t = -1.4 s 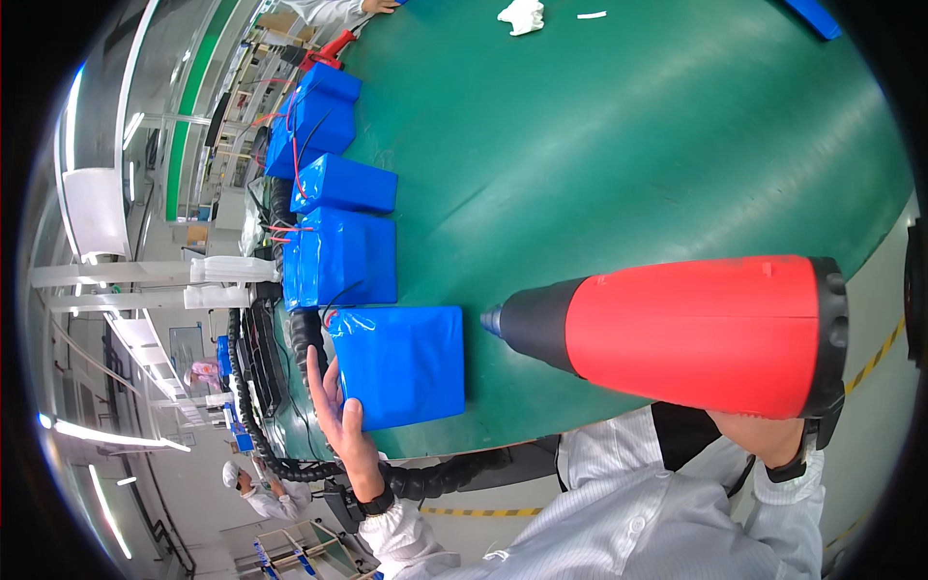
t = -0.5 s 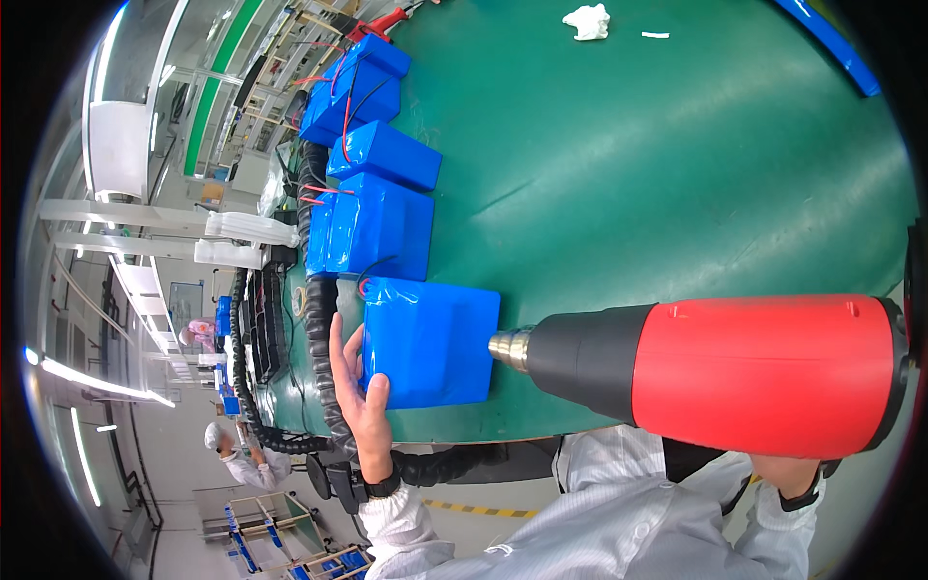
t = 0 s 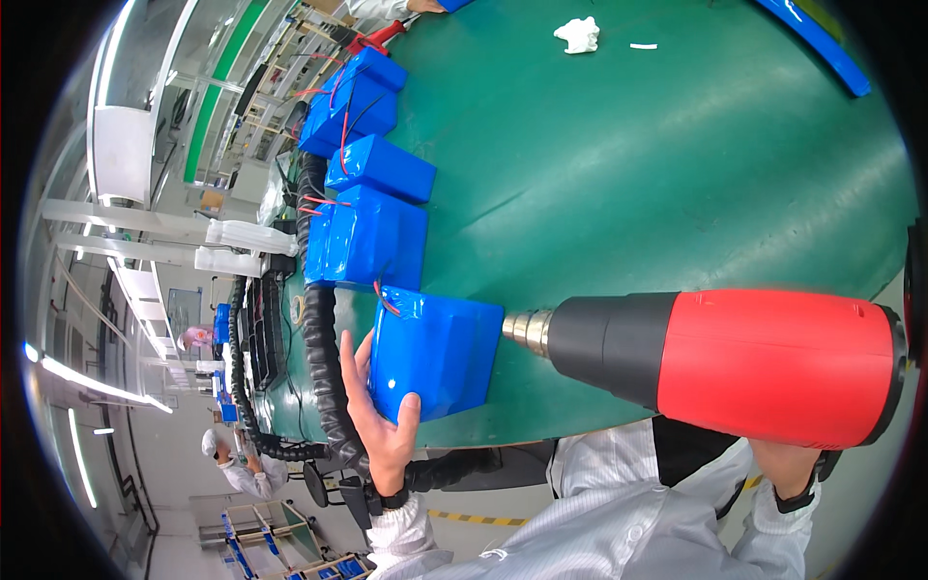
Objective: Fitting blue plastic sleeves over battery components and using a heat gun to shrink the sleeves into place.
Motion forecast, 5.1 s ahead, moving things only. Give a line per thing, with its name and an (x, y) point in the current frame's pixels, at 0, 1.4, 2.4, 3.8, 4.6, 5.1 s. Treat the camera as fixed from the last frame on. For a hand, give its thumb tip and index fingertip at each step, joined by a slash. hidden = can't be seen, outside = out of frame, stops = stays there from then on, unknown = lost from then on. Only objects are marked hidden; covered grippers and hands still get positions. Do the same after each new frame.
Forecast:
red and black heat gun: (718, 360) (793, 361) (816, 315) (770, 357) (779, 334) (773, 334)
blue-sleeved battery pack with wires: (432, 355) (433, 346) (448, 333) (416, 342) (416, 342) (439, 340)
left hand: (417, 391)/(342, 333) (456, 400)/(374, 369) (440, 353)/(396, 268) (315, 386)/(329, 368) (319, 380)/(330, 362) (436, 368)/(407, 313)
right hand: (734, 436)/(752, 389) (806, 399)/(837, 346) (815, 377)/(831, 359) (859, 350)/(879, 321) (856, 358)/(879, 323) (815, 404)/(843, 362)

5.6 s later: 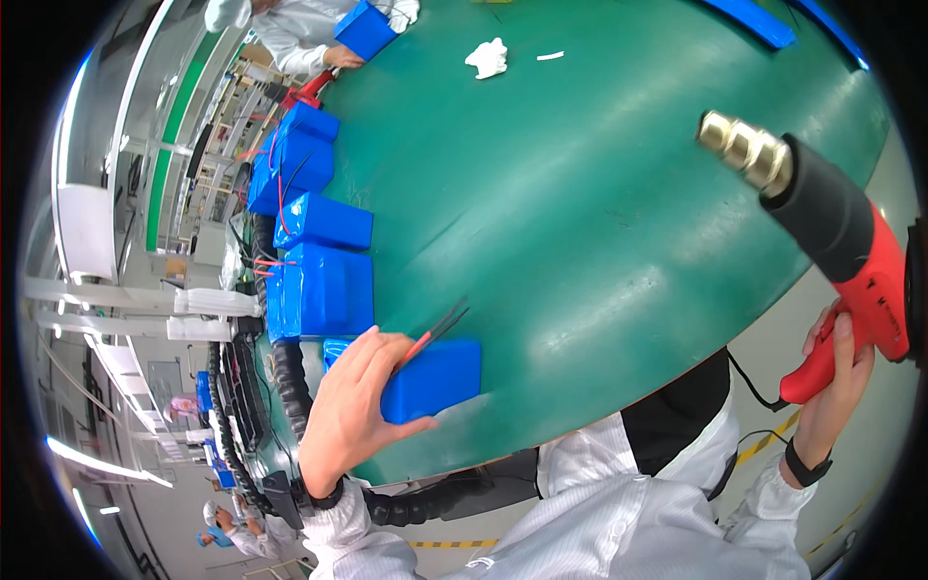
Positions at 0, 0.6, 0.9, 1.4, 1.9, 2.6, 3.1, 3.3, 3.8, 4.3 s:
red and black heat gun: (863, 254) (827, 240) (826, 243) (825, 237) (820, 241) (804, 245) (769, 296) (732, 352) (689, 374) (674, 373)
blue-sleeved battery pack with wires: (413, 377) (393, 406) (397, 407) (399, 404) (382, 406) (372, 405) (415, 393) stops
left hand: (430, 427)/(413, 344) (400, 461)/(379, 446) (392, 422)/(306, 374) (382, 374)/(331, 335) (344, 376)/(311, 335) (329, 379)/(340, 374) (359, 366)/(385, 364) (358, 363)/(384, 363) (349, 364)/(375, 361) (349, 365)/(376, 362)
right hand: (844, 315)/(836, 308) (833, 305)/(822, 297) (831, 312)/(822, 298) (822, 310)/(816, 306) (821, 311)/(815, 311) (815, 312)/(808, 308) (805, 351)/(814, 327) (772, 393)/(787, 357) (717, 425)/(724, 397) (705, 430)/(713, 398)

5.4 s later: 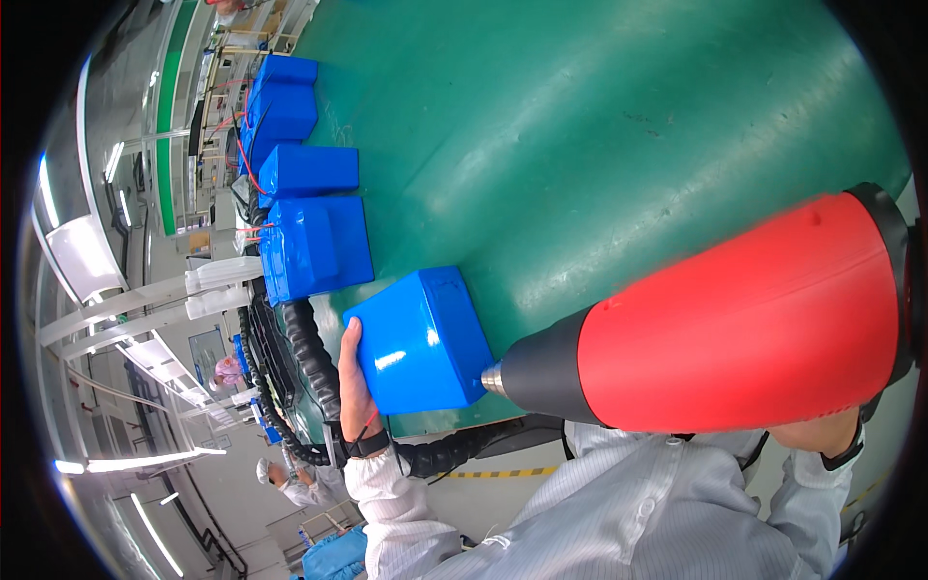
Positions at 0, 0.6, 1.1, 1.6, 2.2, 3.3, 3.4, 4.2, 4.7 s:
red and black heat gun: (696, 331) (687, 234) (677, 196) (691, 210) (709, 259) (696, 325) (696, 325) (680, 233) (723, 220)
right hand: (744, 369)/(751, 342) (721, 332)/(733, 290) (706, 279)/(723, 234) (706, 299)/(728, 253) (724, 344)/(742, 303) (720, 403)/(727, 370) (719, 403)/(728, 371) (711, 320)/(727, 269) (744, 305)/(766, 261)

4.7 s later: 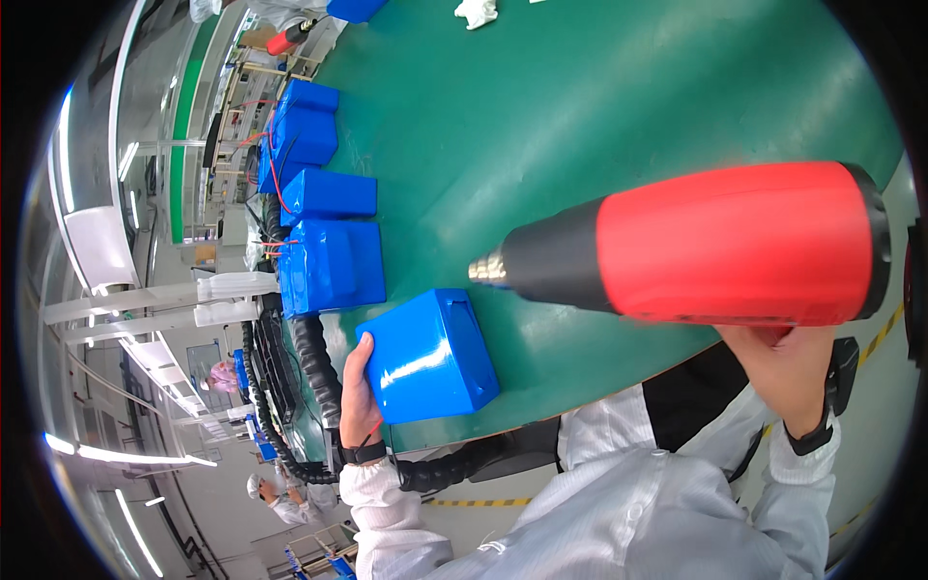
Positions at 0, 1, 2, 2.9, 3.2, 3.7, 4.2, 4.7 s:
red and black heat gun: (696, 249) (835, 150) hidden hidden hidden (819, 44) (811, 45) (815, 81)
blue-sleeved battery pack with wires: (428, 357) (480, 323) (546, 50) (543, 56) (568, 25) (478, 274) (446, 292) (415, 284)
left hand: (362, 335)/(393, 330) (512, 324)/(431, 250) (582, 89)/(493, 68) (572, 98)/(501, 73) (589, 56)/(508, 27) (482, 319)/(406, 293) (422, 328)/(400, 310) (372, 300)/(390, 275)
right hand: (717, 321)/(735, 282) (851, 238)/(847, 218) (893, 236)/(881, 225) (894, 207)/(885, 199) unknown

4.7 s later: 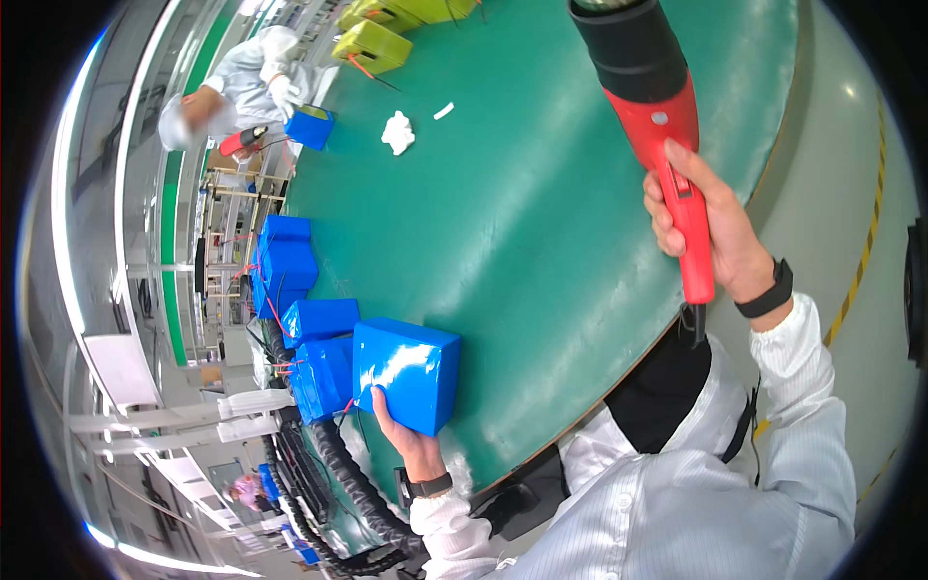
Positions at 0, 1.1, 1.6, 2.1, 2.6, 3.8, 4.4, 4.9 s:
red and black heat gun: (652, 101) (682, 201) (668, 113) (671, 90) (672, 84) (794, 51) hidden hidden
blue-sleeved battery pack with wires: (405, 374) (388, 374) (426, 386) (467, 357) (500, 341) (460, 351) (442, 372) (442, 372)
left hand: (372, 392)/(384, 370) (363, 390)/(378, 370) (406, 425)/(389, 404) (487, 393)/(435, 387) (562, 423)/(477, 416) (536, 366)/(518, 334) (485, 369)/(453, 323) (436, 437)/(438, 425)
right hand: (671, 142)/(664, 195) (687, 120)/(664, 180) (684, 134)/(668, 186) (696, 128)/(681, 178) (696, 119)/(678, 168) (810, 98)/(786, 140) (872, 116)/(850, 145) unknown

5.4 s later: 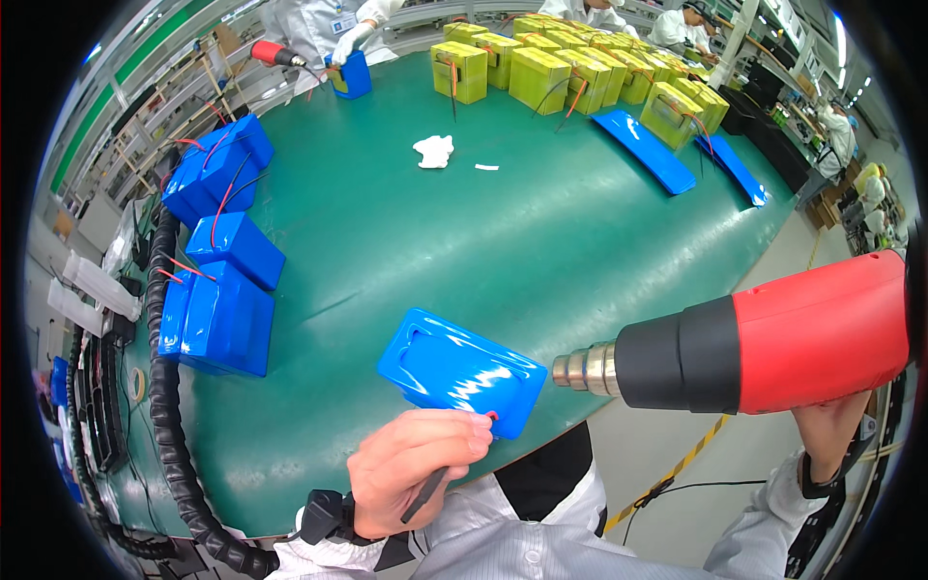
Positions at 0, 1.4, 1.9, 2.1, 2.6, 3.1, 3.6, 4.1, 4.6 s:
red and black heat gun: (754, 345) (717, 266) (705, 269) (707, 273) (719, 284) (777, 264) (696, 266) (690, 269) (699, 264)
blue-sleeved battery pack with wires: (463, 374) (400, 384) (385, 384) stops
left hand: (469, 453)/(480, 441) (367, 466)/(387, 441) (392, 345)/(389, 317) (397, 335)/(398, 317) (397, 331)/(397, 319) (344, 288)/(340, 275) (355, 286)/(353, 255) (366, 309)/(371, 266) (395, 338)/(402, 295)
right hand: (791, 378)/(831, 331) (718, 295)/(698, 319) (710, 310)/(699, 314) (713, 315)/(703, 319) (740, 330)/(761, 305) (782, 311)/(798, 294) (742, 329)/(792, 259) (725, 349)/(775, 268) (747, 326)/(801, 253)

